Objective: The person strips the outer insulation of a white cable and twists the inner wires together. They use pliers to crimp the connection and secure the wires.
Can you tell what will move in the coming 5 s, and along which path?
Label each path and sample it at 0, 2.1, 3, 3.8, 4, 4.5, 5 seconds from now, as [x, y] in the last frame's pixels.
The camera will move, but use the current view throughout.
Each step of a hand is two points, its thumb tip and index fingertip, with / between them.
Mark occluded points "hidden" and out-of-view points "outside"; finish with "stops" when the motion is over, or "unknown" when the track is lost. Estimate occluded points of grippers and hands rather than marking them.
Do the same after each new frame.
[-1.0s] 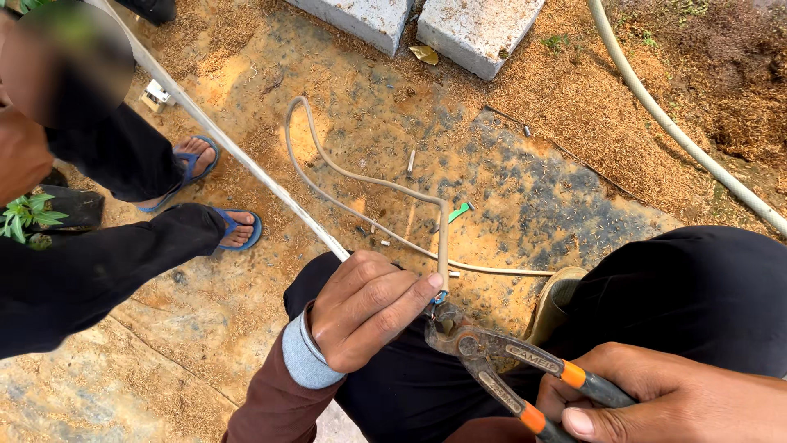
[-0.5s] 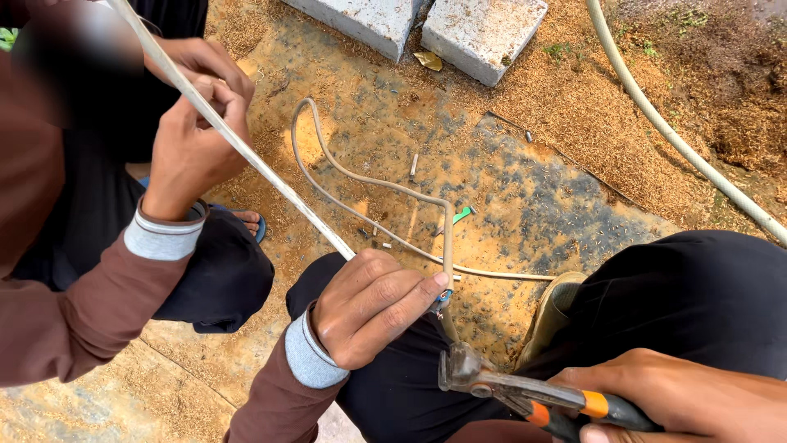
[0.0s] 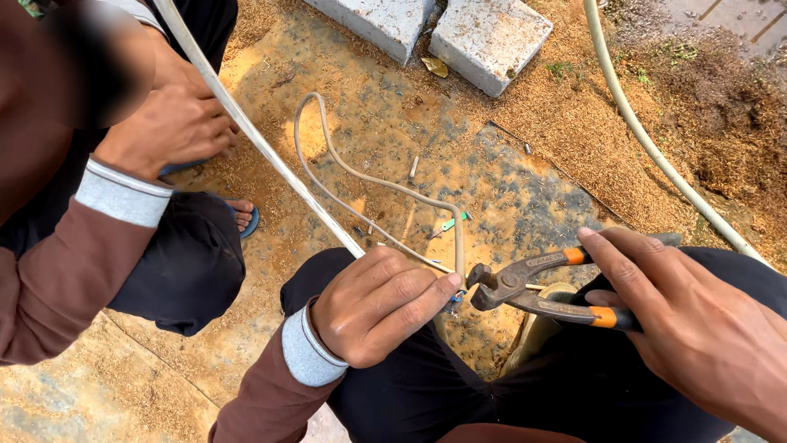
pliers with orange and black handles: [559, 285] hidden [424, 359] stops
thick white cable: [252, 133] [307, 174] [129, 189] [189, 175] [190, 174] [184, 175] [159, 178]
thin beige cable: [359, 175] [271, 212] [267, 217] [277, 226] [273, 238] [273, 232] [263, 227]
left hand: [440, 296]/[451, 273] [454, 261]/[450, 246] [395, 293]/[383, 278] [427, 340]/[402, 327] [427, 348]/[401, 333] [423, 327]/[396, 312] [414, 308]/[389, 307]
right hand: [626, 325]/[589, 233] [461, 232]/[466, 216] [451, 282]/[441, 256] [442, 312]/[418, 312] [429, 320]/[419, 311] [437, 308]/[420, 306] [448, 316]/[414, 316]

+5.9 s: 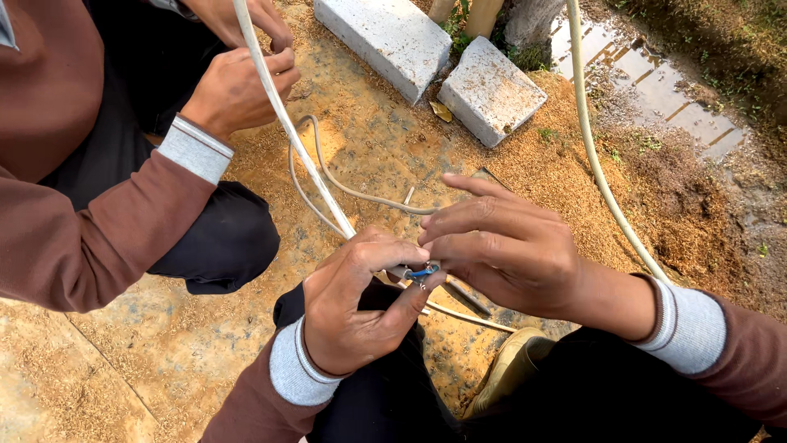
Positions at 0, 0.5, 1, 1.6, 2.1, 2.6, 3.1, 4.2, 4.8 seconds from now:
thick white cable: [287, 126] [278, 121] [237, 146] [237, 160] [263, 166] [284, 169] [277, 173] [255, 173] [252, 174]
thin beige cable: [347, 190] [384, 178] [442, 168] [396, 183] [386, 192] [386, 193] [386, 187] [354, 197] [353, 199]
left hand: [439, 277]/[418, 249] [402, 269]/[423, 234] [411, 276]/[426, 243] [435, 300]/[418, 270] [427, 302]/[423, 278] [421, 294]/[426, 278] [426, 290]/[422, 274] [430, 319]/[412, 290] [431, 317]/[411, 289]
right hand: [436, 261]/[429, 250] [446, 266]/[438, 253] [455, 279]/[434, 261] [449, 285]/[446, 264] [468, 288]/[449, 278] [470, 312]/[447, 290] [470, 287]/[445, 278] [445, 296]/[434, 275] [444, 293]/[430, 280]

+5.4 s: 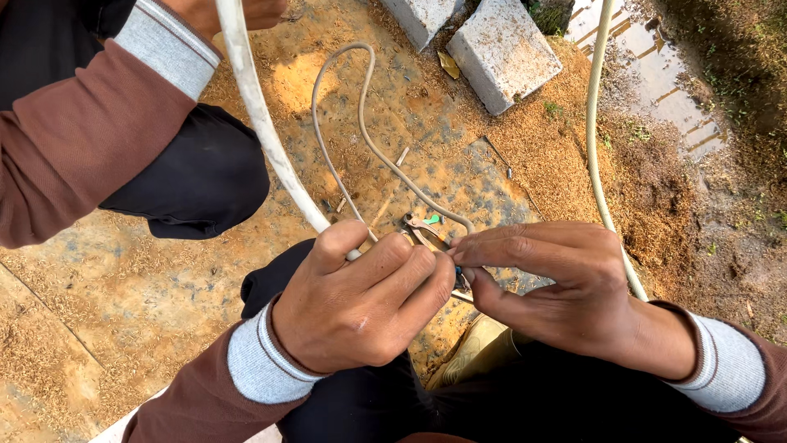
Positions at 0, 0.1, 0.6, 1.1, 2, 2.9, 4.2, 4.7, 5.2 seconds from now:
pliers with orange and black handles: [433, 242] [433, 242] [433, 242] [433, 242] [503, 240] [573, 261] [549, 234] [561, 257] [599, 281]
thick white cable: [262, 123] [263, 124] [245, 109] [234, 89] [244, 91] [243, 128] [332, 134] [395, 136] [403, 136]
thin beige cable: [375, 149] [379, 151] [385, 146] [401, 125] [392, 141] [362, 110] [349, 137] [357, 139] [357, 141]
left hand: [443, 274]/[436, 266] [442, 274]/[436, 265] [446, 293]/[441, 266] [455, 289]/[452, 256] [459, 278]/[455, 253] [424, 238]/[433, 234] [421, 232]/[417, 236] [427, 247]/[404, 261] [423, 246]/[413, 254]
right hand: [472, 269]/[465, 253] [471, 270]/[464, 254] [494, 252]/[487, 236] [452, 310]/[458, 261] [482, 274]/[489, 283] [666, 375]/[660, 354] [696, 243]/[676, 198] [715, 292]/[701, 245] [778, 319]/[770, 279]

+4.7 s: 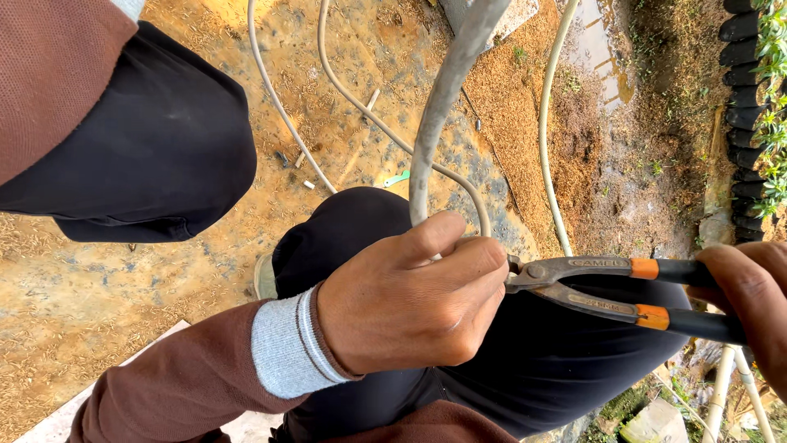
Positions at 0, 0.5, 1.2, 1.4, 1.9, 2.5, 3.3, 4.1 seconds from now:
pliers with orange and black handles: [621, 288] [626, 295] [636, 346] [604, 381] [607, 383] [603, 392] [599, 381] [604, 379]
thick white cable: [432, 123] [444, 125] [305, 139] [233, 150] [217, 219] [223, 226] [242, 171] [245, 220]
thin beige cable: [375, 121] [375, 123] [413, 99] [407, 89] [417, 78] [421, 72] [420, 83] [426, 83]
left hand: [476, 277]/[444, 293] [470, 275]/[456, 284] [500, 287]/[495, 278] [493, 268]/[493, 268] [488, 262]/[476, 272] [485, 270]/[467, 278] [491, 270]/[483, 279] [484, 268]/[478, 278]
right hand: [702, 294]/[699, 250] [729, 307]/[726, 272] [666, 393]/[624, 401] [655, 433]/[627, 440] outside outside outside/[633, 440] outside/[642, 437]

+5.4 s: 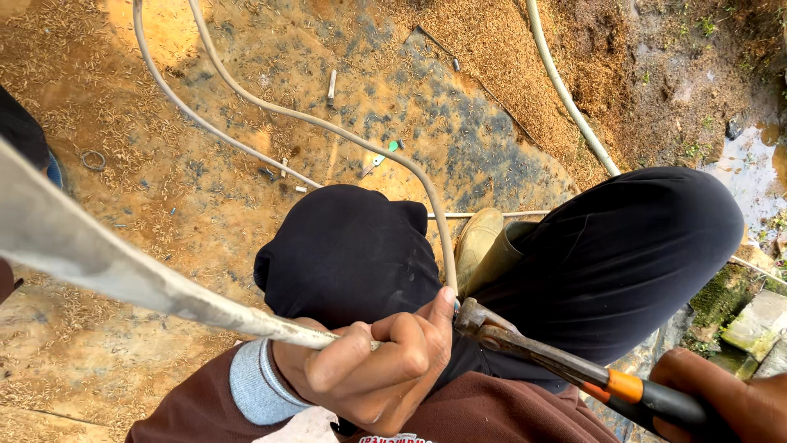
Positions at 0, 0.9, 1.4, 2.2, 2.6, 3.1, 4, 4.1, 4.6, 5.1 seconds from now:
pliers with orange and black handles: [584, 375] [562, 258] [562, 108] [485, 128] [453, 136] [520, 107] [543, 218] [532, 276] [527, 323] [519, 299]
thick white cable: [154, 285] outside outside outside outside outside outside outside outside outside
thin beige cable: [315, 121] [185, 154] [235, 248] [197, 230] [162, 248] [162, 231] [169, 223] [170, 213] [224, 172] [264, 149]
left hand: [437, 299]/[426, 310] [377, 327]/[376, 314] [386, 328]/[385, 266] [393, 342]/[364, 302] [399, 346]/[392, 308] [429, 319]/[463, 216] [415, 278]/[467, 219] [423, 275]/[468, 217] [508, 235]/[583, 153] [532, 237]/[609, 176]
right hand: [668, 414]/[637, 374] [600, 306]/[570, 267] [497, 232]/[473, 178] [431, 294]/[407, 249] [425, 281]/[396, 238] [449, 258]/[417, 211] [555, 310]/[495, 248] [566, 346]/[494, 302] [540, 365]/[486, 320] [535, 352]/[494, 309]

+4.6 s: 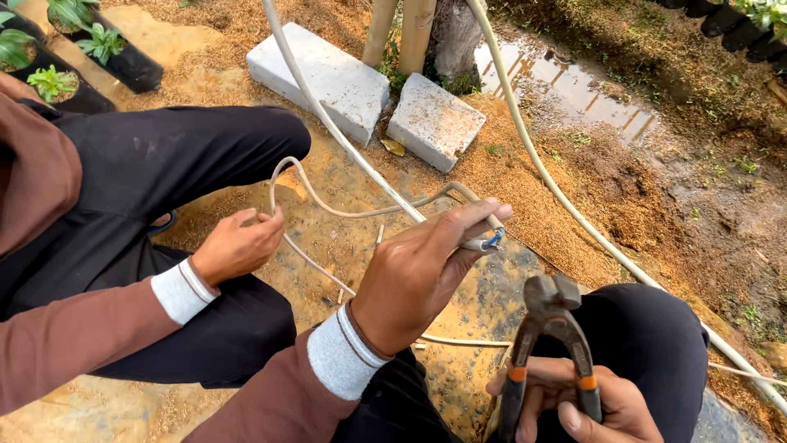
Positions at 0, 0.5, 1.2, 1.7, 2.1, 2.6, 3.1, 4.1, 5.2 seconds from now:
pliers with orange and black handles: [551, 363] [549, 350] [604, 352] [622, 358] [625, 358] [645, 355] [632, 352] [638, 370] [649, 363]
thin beige cable: [347, 214] [362, 207] [353, 202] stops
left hand: [488, 254]/[499, 198] [506, 258]/[523, 211] [495, 255]/[522, 217] [495, 259]/[522, 225] [493, 265]/[522, 232] [496, 267]/[519, 233] [492, 262]/[511, 229] [491, 266]/[514, 232] [499, 267]/[515, 236]
right hand: [565, 399]/[518, 364] [568, 397]/[531, 363] [642, 401]/[610, 380] [660, 405]/[634, 389] [662, 404]/[641, 390] [678, 408]/[678, 407] [675, 413]/[669, 403] [683, 414]/[666, 418] [703, 396]/[691, 418]

